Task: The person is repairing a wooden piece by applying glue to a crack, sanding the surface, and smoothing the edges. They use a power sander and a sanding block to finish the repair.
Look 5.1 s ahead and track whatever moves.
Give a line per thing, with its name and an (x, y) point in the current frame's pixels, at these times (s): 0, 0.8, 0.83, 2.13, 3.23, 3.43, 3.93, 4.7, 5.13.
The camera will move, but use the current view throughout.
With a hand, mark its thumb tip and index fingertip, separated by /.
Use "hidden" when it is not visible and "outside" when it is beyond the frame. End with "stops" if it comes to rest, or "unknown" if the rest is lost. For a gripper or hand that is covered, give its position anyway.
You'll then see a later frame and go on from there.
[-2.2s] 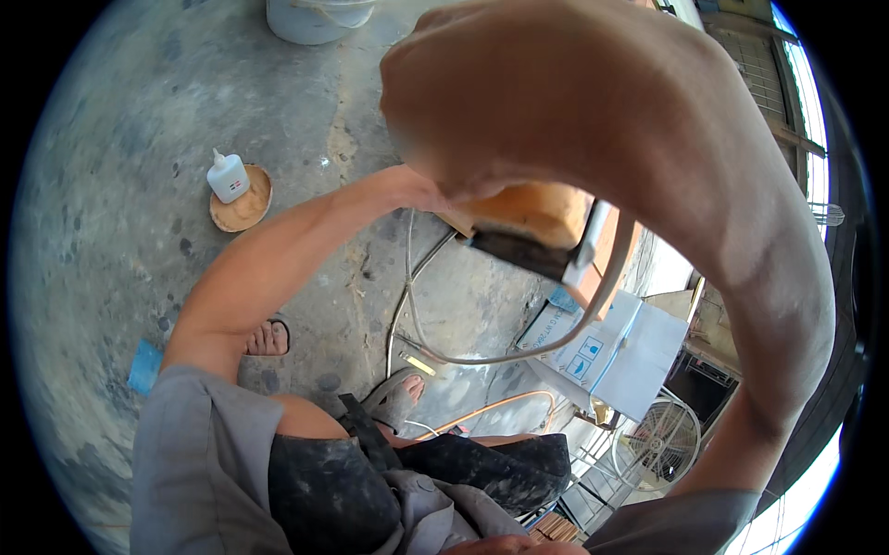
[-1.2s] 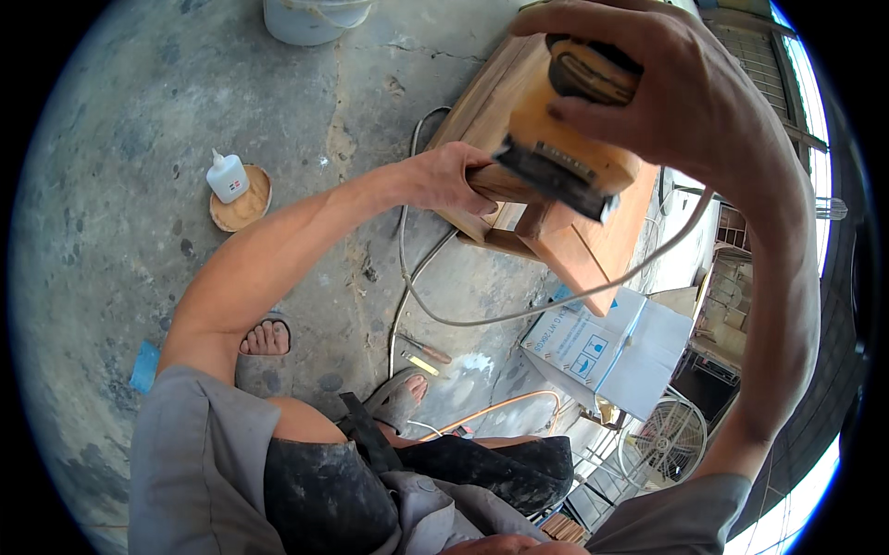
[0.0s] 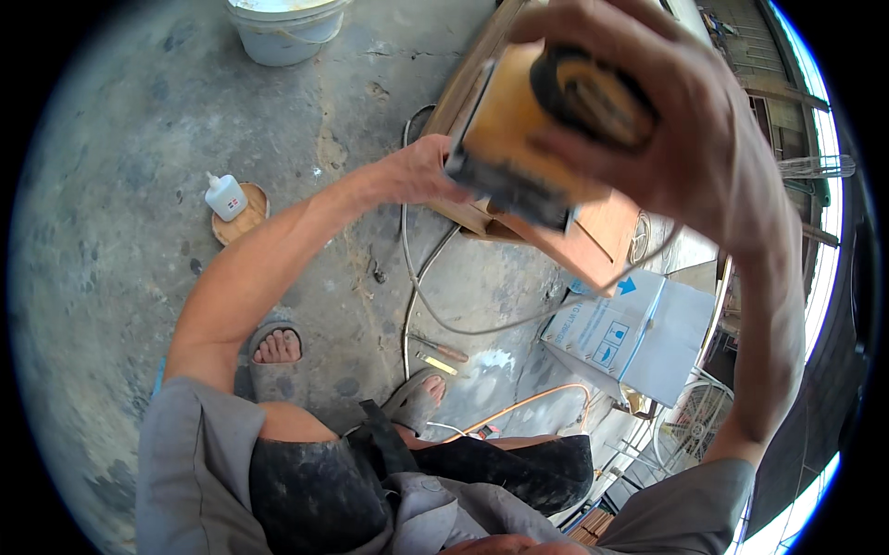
yellow and black power sander: (542, 132) (530, 212) (514, 215) (517, 96) (540, 136) (555, 159) (546, 98) (606, 219) (564, 156)
right hand: (560, 142)/(540, 48) (551, 234)/(532, 168) (550, 258)/(518, 208) (524, 86)/(503, 24) (564, 127)/(547, 51) (572, 138)/(558, 55) (552, 59)/(519, 3) (641, 240)/(620, 156) (581, 144)/(527, 57)

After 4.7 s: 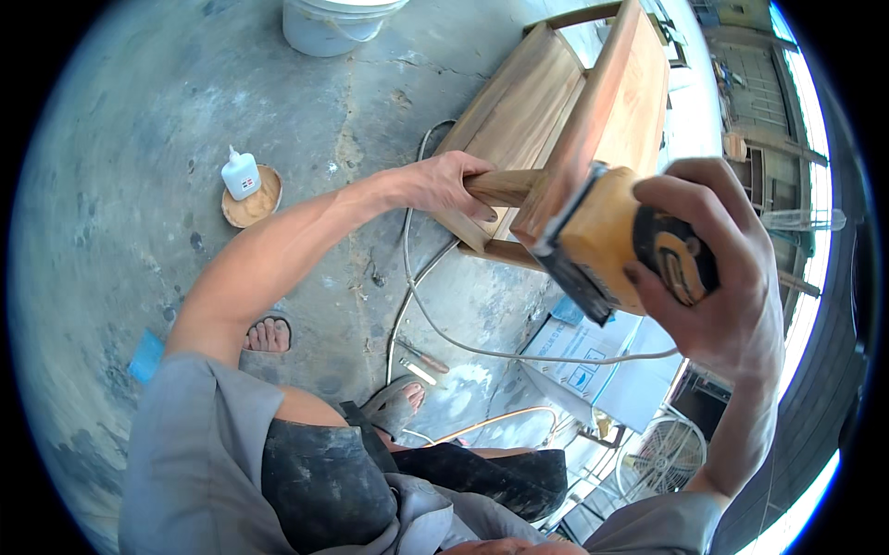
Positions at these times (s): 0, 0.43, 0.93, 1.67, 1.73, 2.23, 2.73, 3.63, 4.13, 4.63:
yellow and black power sander: (618, 246) (594, 191) (592, 218) (611, 292) (617, 303) (628, 270) (601, 204) (591, 157) (579, 250) (410, 356)
left hand: (488, 220)/(501, 195) (490, 215)/(499, 195) (488, 208)/(501, 186) (483, 202)/(484, 172) (475, 197)/(475, 167) (476, 199)/(480, 172) (475, 201)/(480, 174) (483, 207)/(482, 189) (465, 200)/(481, 165) (362, 392)/(368, 373)
right hand: (642, 267)/(639, 196) (605, 181)/(579, 105) (592, 230)/(599, 154) (598, 293)/(647, 244) (609, 306)/(650, 265) (643, 271)/(667, 241) (636, 186)/(658, 154) (621, 138)/(646, 114) (602, 248)/(651, 186) (417, 342)/(427, 297)

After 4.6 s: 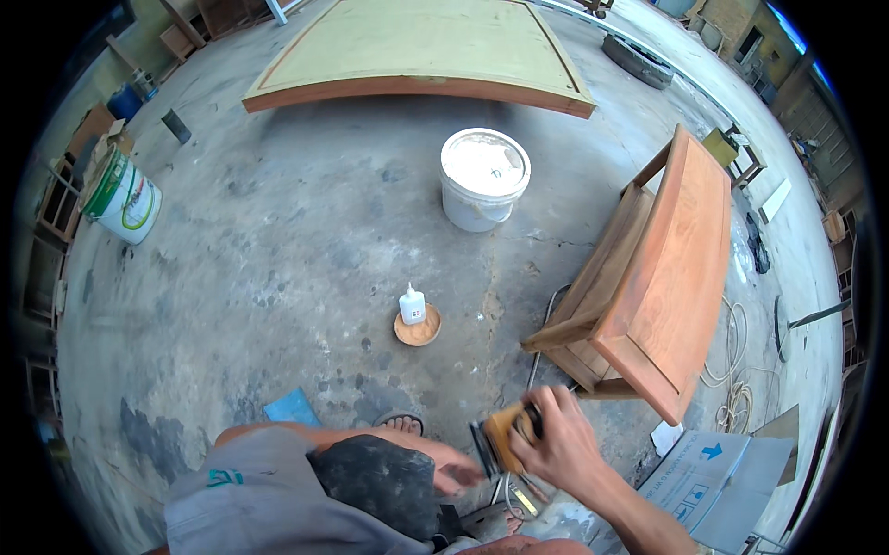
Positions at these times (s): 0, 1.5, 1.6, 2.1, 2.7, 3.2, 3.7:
yellow and black power sander: (506, 436) (479, 301) stops
long reddish wooden table: (664, 271) (664, 271) (664, 271) (664, 271) (699, 285) (711, 432) (742, 449)
left hand: (462, 484)/(472, 476) (397, 492)/(419, 510) (400, 501)/(424, 516) outside outside (525, 395)/(484, 402) (695, 333)/(668, 343)
right hand: (514, 432)/(528, 399) outside outside (540, 516)/(519, 492) (681, 399)/(651, 392) outside outside

